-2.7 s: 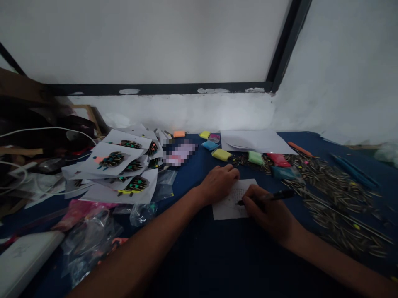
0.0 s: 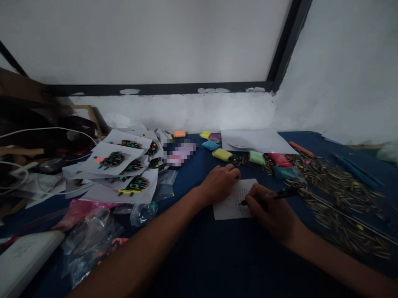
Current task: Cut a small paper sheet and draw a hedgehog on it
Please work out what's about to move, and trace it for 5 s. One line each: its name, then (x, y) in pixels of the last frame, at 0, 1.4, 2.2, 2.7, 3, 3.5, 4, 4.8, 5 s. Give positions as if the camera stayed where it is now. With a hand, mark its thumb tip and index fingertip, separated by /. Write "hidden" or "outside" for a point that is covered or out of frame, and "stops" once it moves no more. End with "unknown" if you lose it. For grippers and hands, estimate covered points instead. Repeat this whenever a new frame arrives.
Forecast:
black marker pen: (271, 196) (273, 194) (273, 195) (276, 192) (274, 193) (275, 193) (275, 193) (279, 189) (277, 190)
right hand: (247, 197)/(249, 206) (249, 195)/(252, 204) (249, 196)/(251, 206) (252, 193)/(256, 203) (251, 194)/(254, 202) (251, 194)/(255, 203) (251, 195)/(255, 203) (256, 191)/(261, 201) (254, 192)/(258, 201)

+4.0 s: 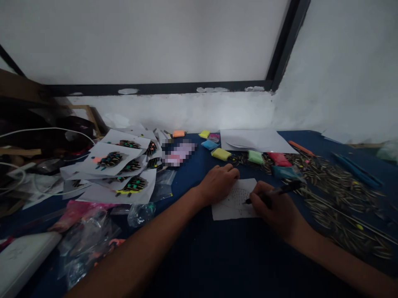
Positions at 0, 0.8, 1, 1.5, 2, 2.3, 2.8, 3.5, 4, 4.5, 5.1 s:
black marker pen: (274, 193) (278, 189) (276, 190) (275, 191) (275, 191) (275, 191) (277, 190) (277, 190) (277, 191) (277, 190) (289, 190)
right hand: (249, 195)/(254, 203) (255, 191)/(260, 201) (253, 192)/(257, 201) (252, 192)/(256, 201) (251, 193)/(255, 203) (252, 193)/(256, 202) (254, 193)/(258, 202) (254, 192)/(259, 201) (254, 193)/(258, 202) (255, 194)/(259, 202) (263, 191)/(269, 201)

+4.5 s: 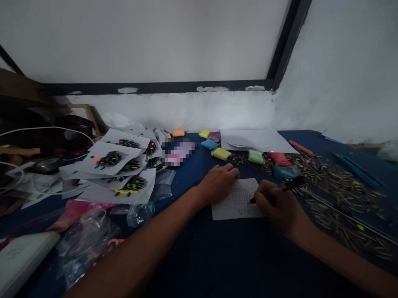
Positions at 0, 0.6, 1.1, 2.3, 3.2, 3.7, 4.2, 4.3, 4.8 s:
black marker pen: (277, 190) (290, 190) (283, 192) (286, 193) stops
right hand: (255, 194)/(259, 202) (263, 191)/(269, 201) (257, 194)/(261, 203) (260, 196)/(264, 205) (261, 195)/(265, 204) (261, 195)/(265, 204) (264, 195)/(267, 204) stops

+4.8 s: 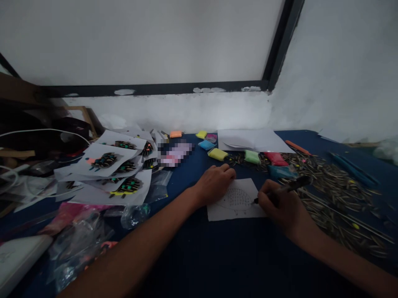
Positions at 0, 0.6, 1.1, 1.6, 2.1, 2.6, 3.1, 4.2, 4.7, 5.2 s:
black marker pen: (282, 190) (282, 190) (282, 189) (287, 193) (271, 196) (269, 196) (270, 196) (271, 200) (266, 201) (267, 201)
right hand: (259, 194)/(263, 203) (259, 192)/(263, 201) (259, 192)/(263, 201) (257, 192)/(261, 203) (247, 197)/(251, 206) (246, 197)/(250, 207) (246, 198)/(249, 207) (244, 200)/(247, 209) stops

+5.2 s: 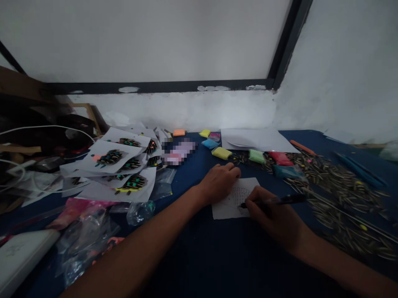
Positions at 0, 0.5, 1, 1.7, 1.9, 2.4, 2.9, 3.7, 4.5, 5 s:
black marker pen: (274, 201) (276, 199) (274, 199) (276, 199) (276, 200) (283, 195) (279, 196) (279, 196) (277, 198) (282, 198)
right hand: (247, 200)/(250, 209) (249, 200)/(252, 209) (249, 199)/(252, 208) (249, 200)/(253, 208) (250, 199)/(253, 208) (255, 196)/(259, 205) (254, 196)/(256, 205) (255, 196)/(257, 206) stops

